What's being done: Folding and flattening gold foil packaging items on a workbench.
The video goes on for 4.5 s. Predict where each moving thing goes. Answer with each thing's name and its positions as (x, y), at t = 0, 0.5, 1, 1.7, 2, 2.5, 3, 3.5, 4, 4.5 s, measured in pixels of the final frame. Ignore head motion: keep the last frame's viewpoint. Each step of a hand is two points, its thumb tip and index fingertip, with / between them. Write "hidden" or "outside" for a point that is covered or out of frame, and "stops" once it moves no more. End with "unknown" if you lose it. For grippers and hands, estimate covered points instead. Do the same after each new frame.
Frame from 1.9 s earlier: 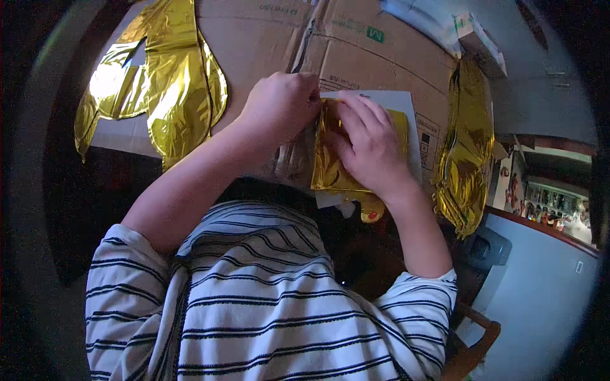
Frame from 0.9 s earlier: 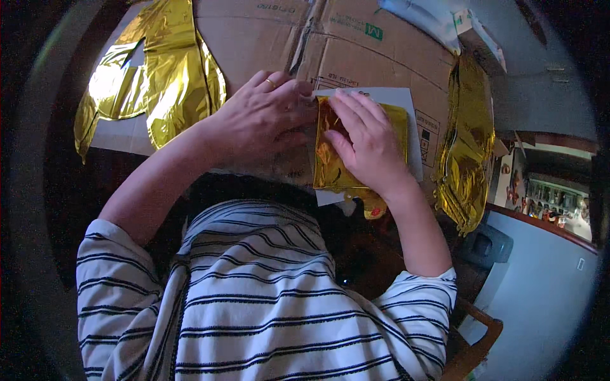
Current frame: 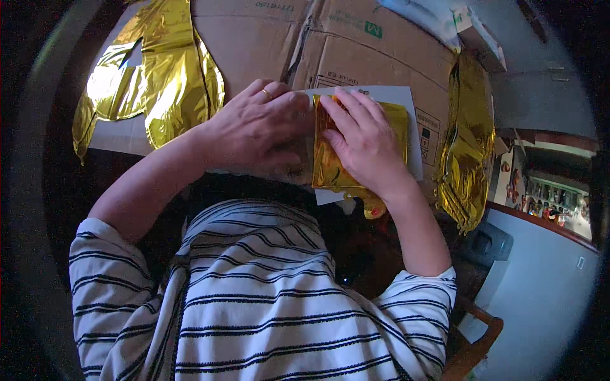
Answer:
left hand: (291, 152)/(309, 120) (287, 156)/(310, 119) (287, 159)/(313, 120) (283, 149)/(306, 116) (295, 148)/(318, 120) (288, 154)/(310, 122) (345, 139)/(340, 99) (364, 162)/(359, 94) stops
right hand: (330, 132)/(327, 98) (330, 131)/(325, 98) (329, 132)/(326, 99) (334, 133)/(317, 102) (334, 131)/(330, 94) (365, 138)/(367, 102) (381, 123)/(383, 97) (420, 164)/(417, 166) (405, 163)/(405, 164) (407, 166)/(406, 178)

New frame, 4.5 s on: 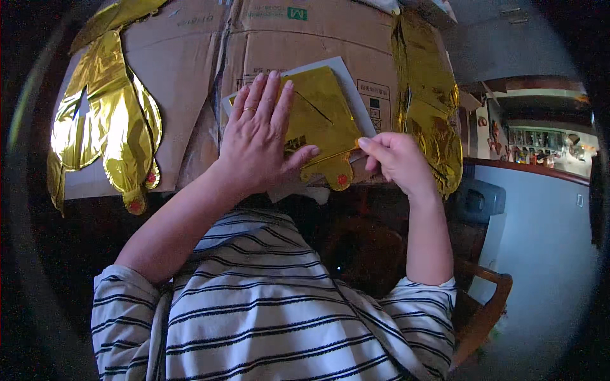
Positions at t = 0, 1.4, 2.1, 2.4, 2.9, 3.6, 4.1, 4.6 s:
folded gold foil balloon: (300, 124) (310, 117) (309, 118) (310, 117) (307, 122) stops
left hand: (313, 147)/(287, 81) (304, 160)/(286, 89) (310, 162)/(289, 89) (312, 157)/(285, 83) (310, 154)/(288, 84) (303, 152)/(284, 81) (299, 151)/(284, 84) unknown
right hand: (360, 141)/(364, 153) (348, 140)/(345, 145) (353, 149)/(358, 136) (360, 136)/(362, 130) (359, 138)/(358, 132) (341, 78)/(333, 65) (327, 77)/(325, 73) (328, 77)/(329, 71)

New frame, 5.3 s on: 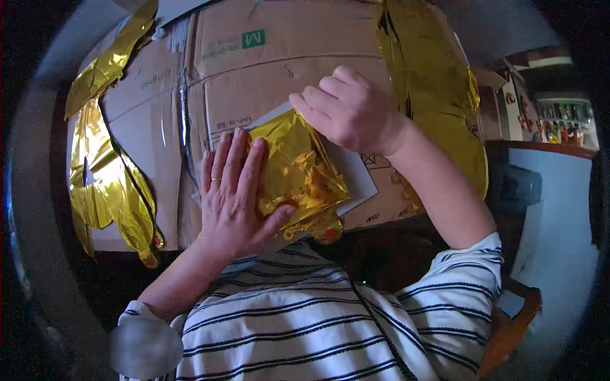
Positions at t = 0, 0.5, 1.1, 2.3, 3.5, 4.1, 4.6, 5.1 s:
folded gold foil balloon: (286, 173) (285, 169) (280, 177) (274, 178) (282, 176) (274, 179) (280, 175) (272, 180)
white backing card: (291, 170) (291, 170) (284, 175) stops
left hand: (290, 205)/(257, 140) (292, 203)/(259, 141) (277, 224)/(232, 159) (257, 238)/(204, 162) (300, 212)/(272, 148) (218, 215)/(219, 189) (228, 217)/(223, 181) (232, 228)/(223, 185)
right hand: (315, 114)/(303, 100) (301, 140)/(290, 91) (289, 169)/(296, 102) (274, 178)/(273, 115) (292, 161)/(275, 111) unknown

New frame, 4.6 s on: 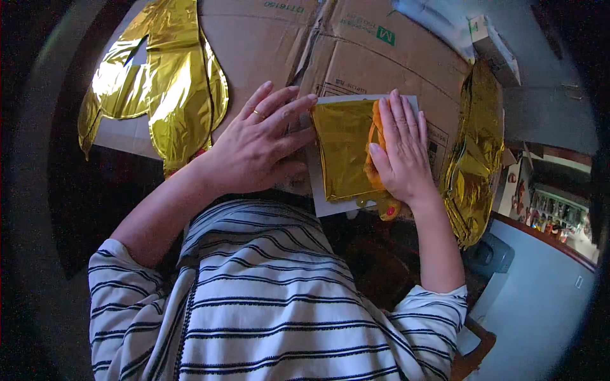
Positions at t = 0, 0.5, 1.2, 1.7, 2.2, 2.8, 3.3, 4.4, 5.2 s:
folded gold foil balloon: (362, 150) (362, 150) (363, 150) (358, 147) (350, 147) (345, 150) (354, 155) (343, 150) (350, 150)
left hand: (298, 164)/(317, 129) (299, 176)/(314, 132) (308, 175)/(320, 141) (329, 145)/(334, 85) (301, 131)/(302, 78) (315, 116)/(322, 86) (301, 193)/(318, 107) (253, 150)/(268, 117) (305, 176)/(328, 167)

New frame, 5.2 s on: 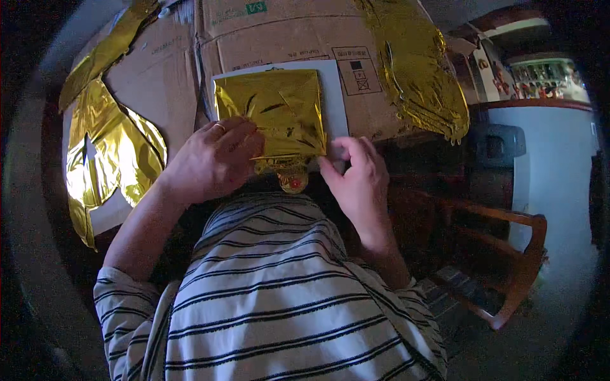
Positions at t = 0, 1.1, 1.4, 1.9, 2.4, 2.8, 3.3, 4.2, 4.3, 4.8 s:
left hand: (249, 158)/(260, 139) (239, 138)/(250, 118) (243, 148)/(254, 122) (241, 148)/(251, 124) (244, 154)/(254, 128) (251, 162)/(264, 135) (260, 169)/(254, 117) unknown
right hand: (327, 158)/(339, 143) (352, 130)/(341, 135) (340, 119)/(325, 128) (332, 122)/(311, 132) (328, 122)/(314, 130) (328, 123)/(320, 131) (344, 117)/(340, 119) (332, 130)/(338, 138) (333, 133)/(339, 141) (332, 146)/(340, 151)

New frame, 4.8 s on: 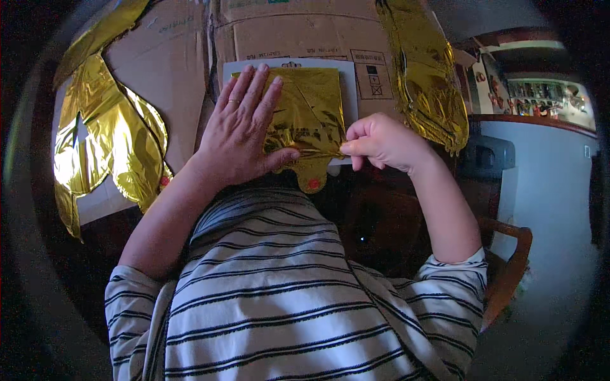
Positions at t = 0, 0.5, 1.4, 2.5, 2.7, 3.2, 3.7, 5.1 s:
right hand: (342, 148)/(348, 154) (340, 150)/(349, 154) (342, 152)/(345, 154) (340, 155)/(344, 159) (342, 151)/(343, 155) (342, 131)/(344, 138) (349, 152)/(355, 130) (336, 183)/(330, 160)

